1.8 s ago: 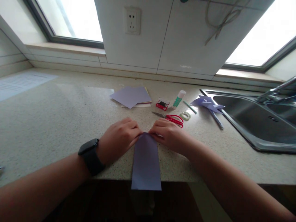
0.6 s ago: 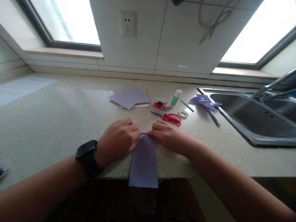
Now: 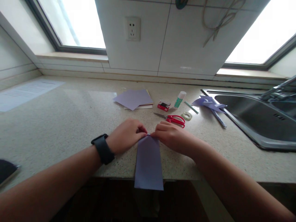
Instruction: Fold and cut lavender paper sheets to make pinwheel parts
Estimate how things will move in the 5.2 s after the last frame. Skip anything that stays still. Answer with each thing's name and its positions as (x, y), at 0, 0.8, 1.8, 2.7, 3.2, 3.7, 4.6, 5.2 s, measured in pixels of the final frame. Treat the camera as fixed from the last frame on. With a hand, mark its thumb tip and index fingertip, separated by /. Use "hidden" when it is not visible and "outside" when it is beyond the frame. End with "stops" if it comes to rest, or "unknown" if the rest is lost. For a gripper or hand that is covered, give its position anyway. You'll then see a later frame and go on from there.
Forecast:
folded lavender paper strip: (149, 162) (150, 161) (148, 161) (153, 160) (153, 160) (157, 163) (162, 161) (153, 157)
left hand: (147, 134)/(147, 136) (144, 135)/(143, 139) (145, 135)/(148, 138) (145, 135)/(145, 139) (142, 137)/(144, 143) (142, 141)/(144, 147) (140, 141)/(143, 147) (145, 136)/(147, 139)
right hand: (156, 137)/(152, 139) (154, 136)/(152, 138) (154, 136)/(151, 137) (155, 134)/(154, 137) (154, 136)/(157, 142) (155, 137)/(157, 143) (152, 138)/(155, 143) (153, 137)/(153, 137)

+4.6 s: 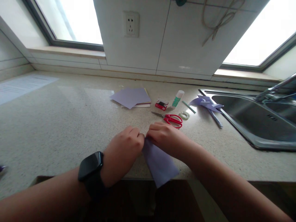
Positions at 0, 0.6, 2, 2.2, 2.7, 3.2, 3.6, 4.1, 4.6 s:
folded lavender paper strip: (159, 160) (150, 156) (144, 154) (147, 156) (145, 157) (152, 158) (152, 156) (153, 155) (153, 152)
left hand: (137, 141)/(139, 146) (142, 135)/(143, 138) (147, 130)/(148, 129) (145, 130)/(145, 134) (146, 131)/(148, 132) (148, 130)/(148, 136) (148, 132)/(149, 134) stops
right hand: (149, 137)/(152, 142) (150, 136)/(150, 137) (149, 132)/(147, 132) (149, 131)/(147, 132) (149, 131)/(148, 133) (149, 131)/(148, 134) (148, 133)/(148, 134) (148, 131)/(149, 132) (149, 131)/(149, 131)

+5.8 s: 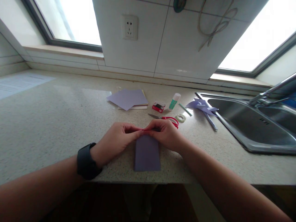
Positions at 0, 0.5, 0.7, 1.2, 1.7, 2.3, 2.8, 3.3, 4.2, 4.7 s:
folded lavender paper strip: (148, 152) (145, 150) (147, 149) (150, 149) (150, 146) (149, 145) (147, 142) (143, 145) (143, 156) (145, 160)

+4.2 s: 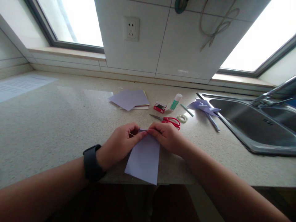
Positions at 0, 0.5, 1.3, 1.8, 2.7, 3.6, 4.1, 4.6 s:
folded lavender paper strip: (145, 157) (147, 160) (148, 155) (146, 163) (146, 145) (147, 144) (142, 159) (142, 160)
left hand: (147, 133)/(146, 134) (145, 132)/(146, 136) (145, 132)/(146, 138) (144, 131)/(141, 141) (145, 133)/(147, 134) (145, 132)/(146, 134) (146, 132)/(146, 129) (145, 134)/(145, 134)

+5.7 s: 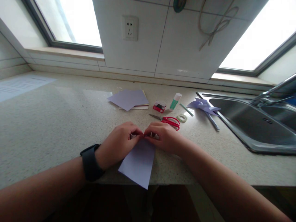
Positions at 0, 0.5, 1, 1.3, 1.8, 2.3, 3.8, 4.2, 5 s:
folded lavender paper strip: (140, 160) (143, 160) (142, 158) (143, 155) (143, 157) (143, 154) (142, 159) (141, 156) (144, 155)
left hand: (141, 135)/(144, 137) (139, 140)/(138, 143) (140, 136)/(141, 139) (139, 134)/(139, 138) (142, 136)/(139, 140) (143, 133)/(141, 135) (141, 140)/(140, 143) (140, 135)/(140, 138) (141, 137)/(140, 140)
right hand: (146, 138)/(145, 138) (146, 137)/(145, 139) (147, 135)/(145, 137) (146, 134)/(148, 138) (147, 135)/(148, 139) (149, 134)/(149, 138) (150, 136)/(150, 141) (149, 134)/(147, 137) (150, 135)/(147, 139)

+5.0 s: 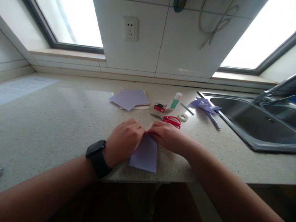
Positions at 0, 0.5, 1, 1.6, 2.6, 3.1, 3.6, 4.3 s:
left hand: (142, 136)/(142, 139) (143, 134)/(143, 138) (145, 137)/(143, 140) (143, 135)/(145, 138) (142, 137)/(145, 140) (143, 137)/(144, 141) (145, 138)/(144, 141) (145, 140)/(147, 144)
right hand: (151, 134)/(148, 138) (150, 133)/(151, 138) (154, 135)/(154, 138) (152, 136)/(151, 138) (149, 139)/(148, 140) (150, 139)/(149, 140) (151, 137)/(150, 139) (152, 140)/(151, 142)

